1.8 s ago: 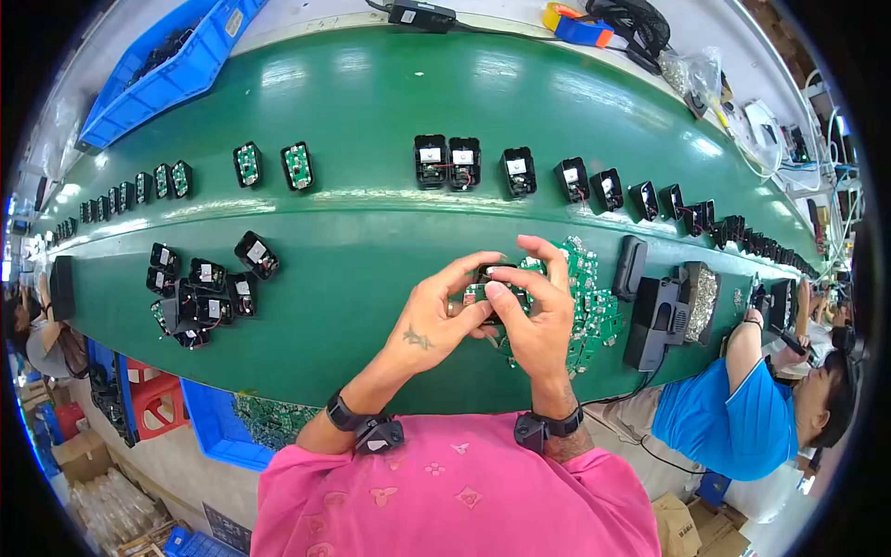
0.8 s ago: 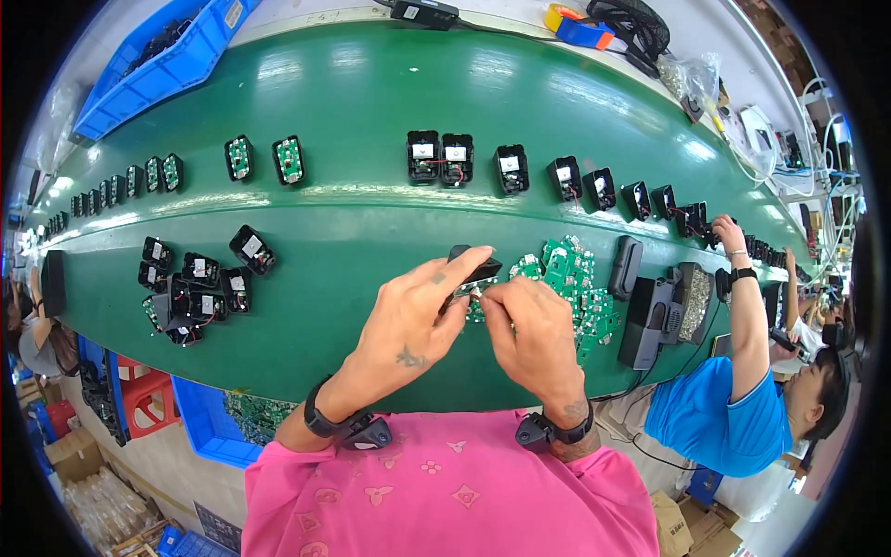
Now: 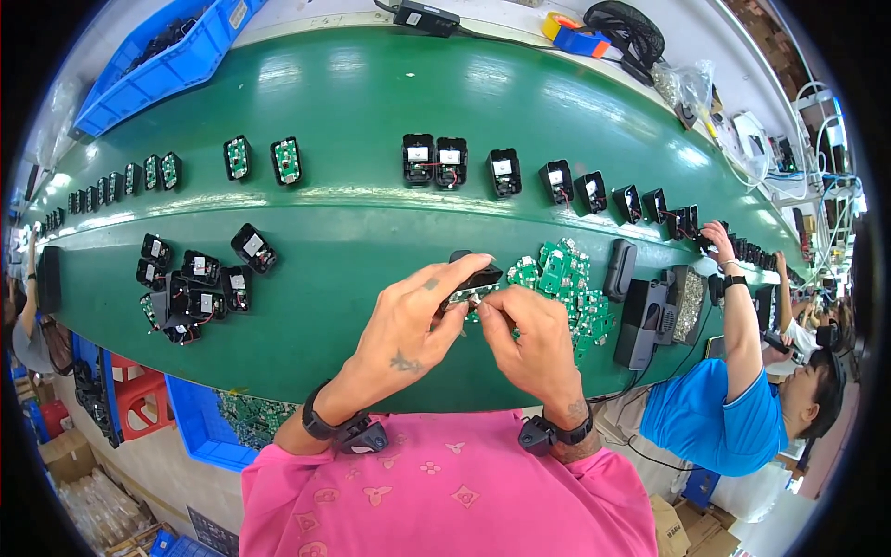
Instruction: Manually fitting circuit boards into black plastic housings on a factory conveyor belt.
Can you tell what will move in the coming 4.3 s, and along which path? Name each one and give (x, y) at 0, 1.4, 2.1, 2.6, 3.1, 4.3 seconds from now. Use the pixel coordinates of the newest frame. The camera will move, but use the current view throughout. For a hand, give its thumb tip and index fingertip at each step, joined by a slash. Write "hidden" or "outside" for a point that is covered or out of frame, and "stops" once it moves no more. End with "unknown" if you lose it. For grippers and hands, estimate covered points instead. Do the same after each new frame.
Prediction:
black plastic housing: (472, 276) (447, 251) (434, 246) (423, 249) (417, 240) (425, 247)
green circuit board: (473, 292) (446, 261) (436, 253) (424, 252) (418, 243) (425, 249)
left hand: (462, 308)/(483, 256) (437, 285)/(434, 235) (407, 267)/(412, 227) (418, 255)/(425, 234) (416, 256)/(414, 232) (420, 251)/(422, 229)
right hand: (483, 310)/(490, 311) (446, 267)/(452, 272) (430, 270)/(439, 283) (438, 263)/(445, 218) (431, 263)/(440, 255) (446, 265)/(457, 271)

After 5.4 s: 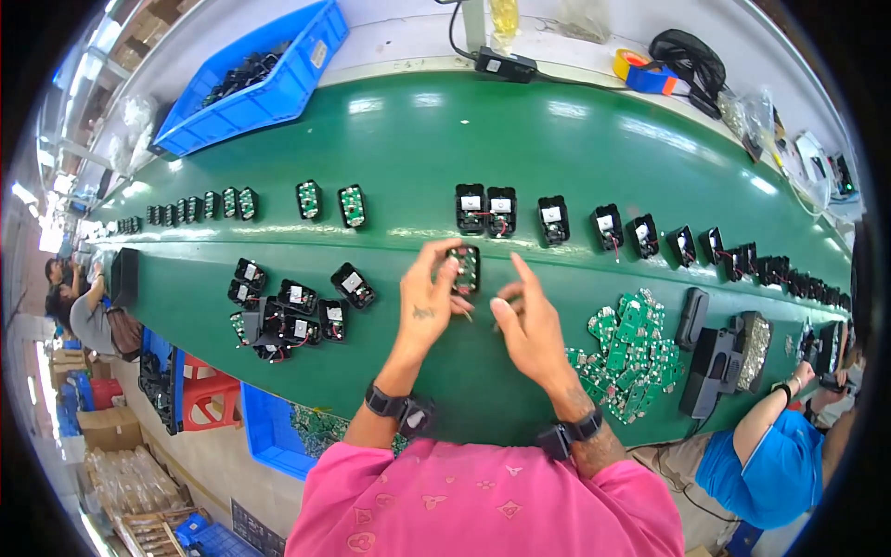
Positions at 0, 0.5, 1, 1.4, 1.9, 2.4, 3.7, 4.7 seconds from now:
black plastic housing: (464, 269) (400, 201) stops
green circuit board: (464, 269) (400, 201) stops
black plastic housing: (471, 207) (471, 207) (445, 236) (509, 329) (543, 340) (540, 339) (557, 337) (565, 318)
green circuit board: hidden hidden (602, 323) (572, 356) (569, 367) (595, 358) (566, 347) (573, 327)
left hand: (453, 259)/(454, 242) (451, 214)/(432, 159) (466, 242)/(433, 197) (524, 333)/(510, 297) (547, 350)/(563, 319) (560, 348)/(565, 341) (570, 361)/(567, 303) (570, 341)/(570, 292)
right hand: (501, 303)/(509, 268) (618, 335)/(628, 320) (598, 336)/(609, 313) (562, 355)/(558, 319) (565, 354)/(559, 333) (605, 328)/(596, 319) (573, 350)/(583, 336) (589, 340)/(593, 337)

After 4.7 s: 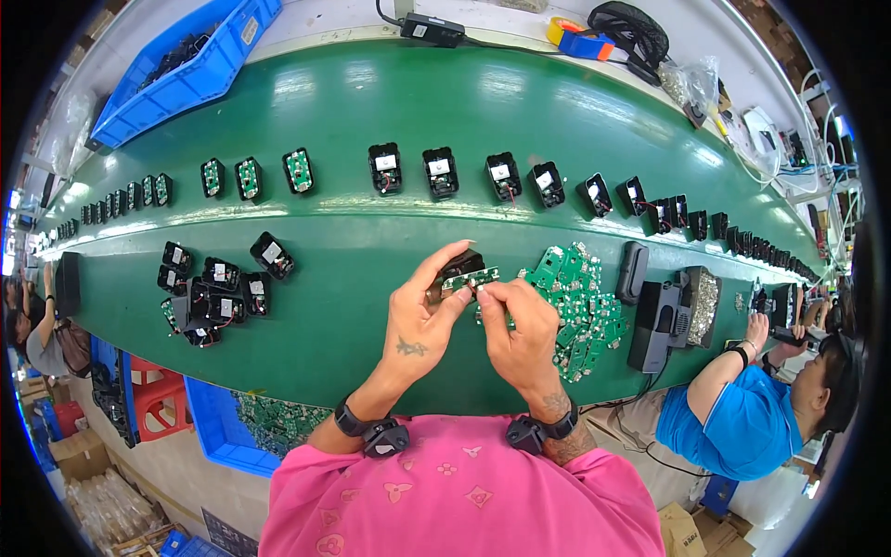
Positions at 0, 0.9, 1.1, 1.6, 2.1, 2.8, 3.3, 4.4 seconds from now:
black plastic housing: (462, 272) (490, 318) (500, 343) (530, 375) (550, 347) (425, 289) (538, 292) (459, 276)
green circuit board: (471, 280) (492, 332) (501, 356) (527, 390) (546, 360) (434, 300) (543, 310) (458, 275)
left hand: (469, 294)/(466, 245) (481, 343)/(499, 294) (495, 365)/(508, 315) (521, 397)/(541, 350) (534, 368)/(563, 327) (428, 316)/(424, 269) (519, 309)/(539, 274) (448, 275)/(453, 255)
right hand: (487, 293)/(492, 290) (503, 344)/(507, 343) (514, 369)/(518, 365) (540, 401)/(542, 398) (550, 368)/(553, 369) (446, 305)/(454, 301) (545, 299)/(547, 316) (464, 278)/(462, 243)

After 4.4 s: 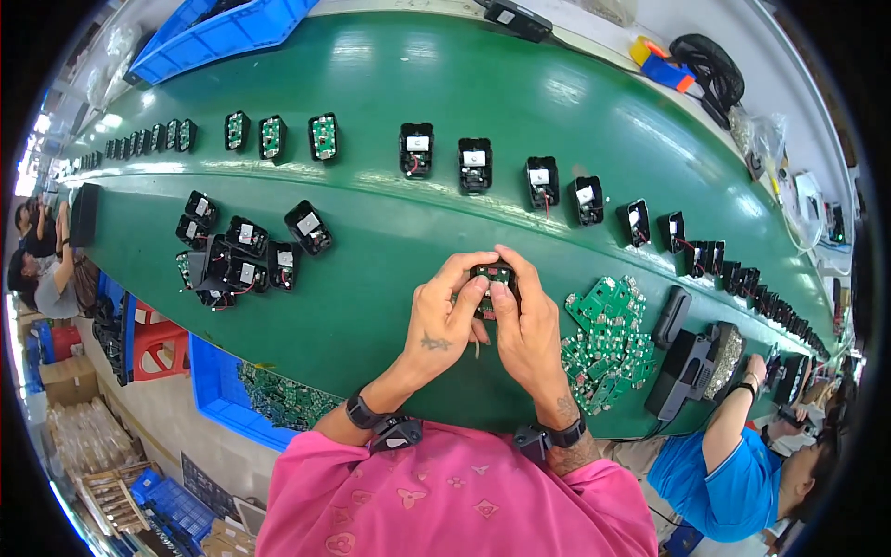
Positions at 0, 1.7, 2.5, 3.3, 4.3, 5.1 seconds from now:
black plastic housing: (493, 287) (366, 134) stops
green circuit board: (493, 285) (366, 134) stops
black plastic housing: (416, 149) (491, 314) (522, 333) (531, 330) (549, 320) (530, 312)
green circuit board: hidden (555, 340) (529, 343) (524, 341) (544, 336) (526, 325)
left hand: (482, 282)/(491, 261) (477, 335)/(503, 304) (515, 344)/(524, 331) (523, 346)/(521, 296) (527, 344)/(543, 288) (523, 346)/(529, 287)
right hand: (497, 289)/(503, 251) (551, 346)/(552, 330) (544, 339)/(547, 339) (536, 351)/(549, 330) (546, 346)/(551, 350) (534, 321)/(542, 324)

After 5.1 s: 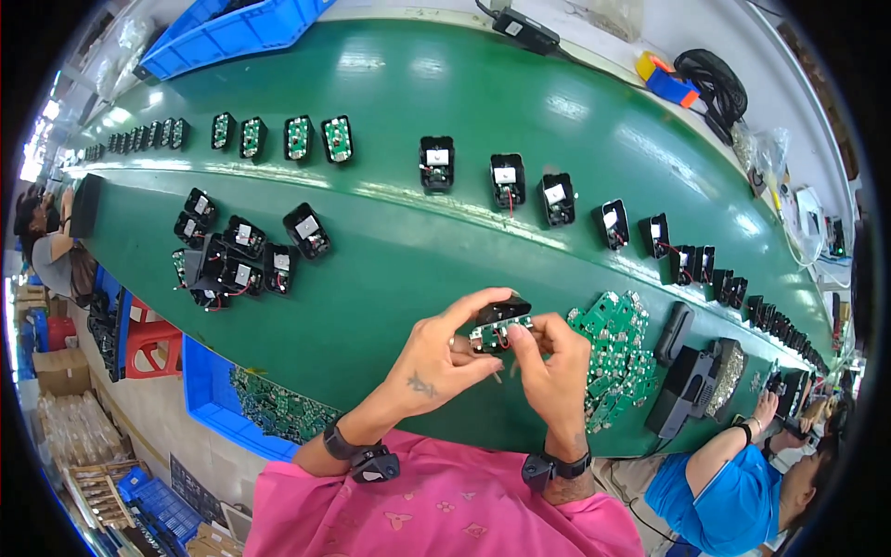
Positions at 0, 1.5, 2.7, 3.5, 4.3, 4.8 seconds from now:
black plastic housing: (501, 319) (498, 321) (369, 137) stops
green circuit board: (498, 334) (498, 322) (369, 137) stops
black plastic housing: (436, 163) (436, 163) (436, 163) (498, 305) (536, 343) (547, 351)
green circuit board: hidden hidden hidden (577, 337) (515, 346) (513, 350)
left hand: (496, 358)/(503, 294) (488, 328)/(490, 289) (355, 137)/(360, 90) (480, 312)/(494, 266) (511, 355)/(528, 300) (518, 358)/(528, 310)
right hand: (510, 331)/(520, 336) (509, 329)/(518, 334) (548, 333)/(561, 316) (604, 335)/(589, 336) (539, 347)/(527, 347) (529, 357)/(532, 339)

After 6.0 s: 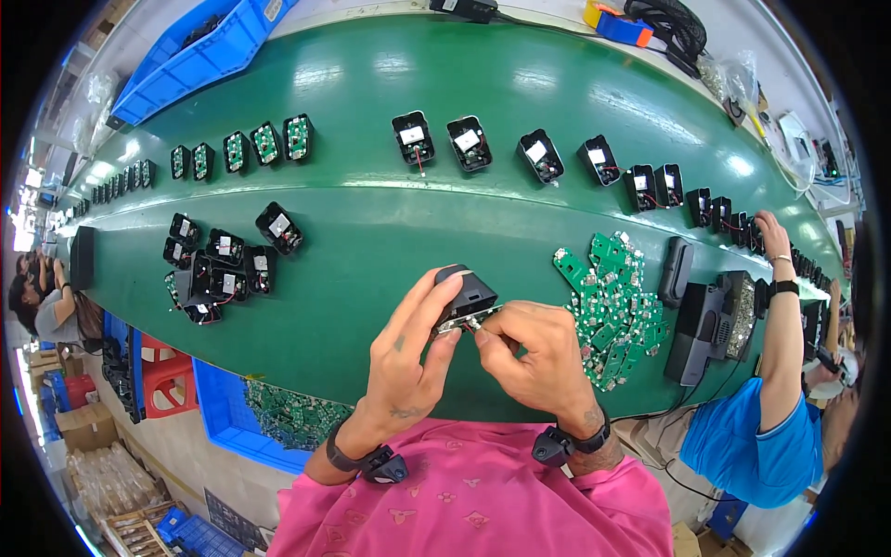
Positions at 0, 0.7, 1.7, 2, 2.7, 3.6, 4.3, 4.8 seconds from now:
black plastic housing: (466, 294) (477, 295) (474, 285) (489, 279) (488, 282) (340, 139) (351, 133) (351, 133)
green circuit board: (466, 320) (486, 321) (486, 294) (497, 290) (492, 286) (340, 139) (351, 133) (351, 133)
black plastic housing: (412, 138) (412, 138) (412, 138) (412, 138) (412, 138) (412, 138) (434, 191) (484, 306)
green circuit board: hidden hidden hidden hidden hidden hidden (560, 292) (508, 322)
left hand: (449, 329)/(450, 278) (458, 329)/(479, 285) (463, 317)/(460, 260) (476, 308)/(480, 261) (471, 286)/(470, 252) (340, 134)/(334, 121) (438, 229)/(454, 172) (488, 335)/(504, 310)
right hand: (486, 338)/(493, 341) (488, 333)/(496, 337) (485, 303)/(494, 303) (495, 307)/(498, 314) (505, 287)/(516, 283) (477, 247)/(486, 218) (572, 294)/(566, 289) (524, 317)/(509, 320)

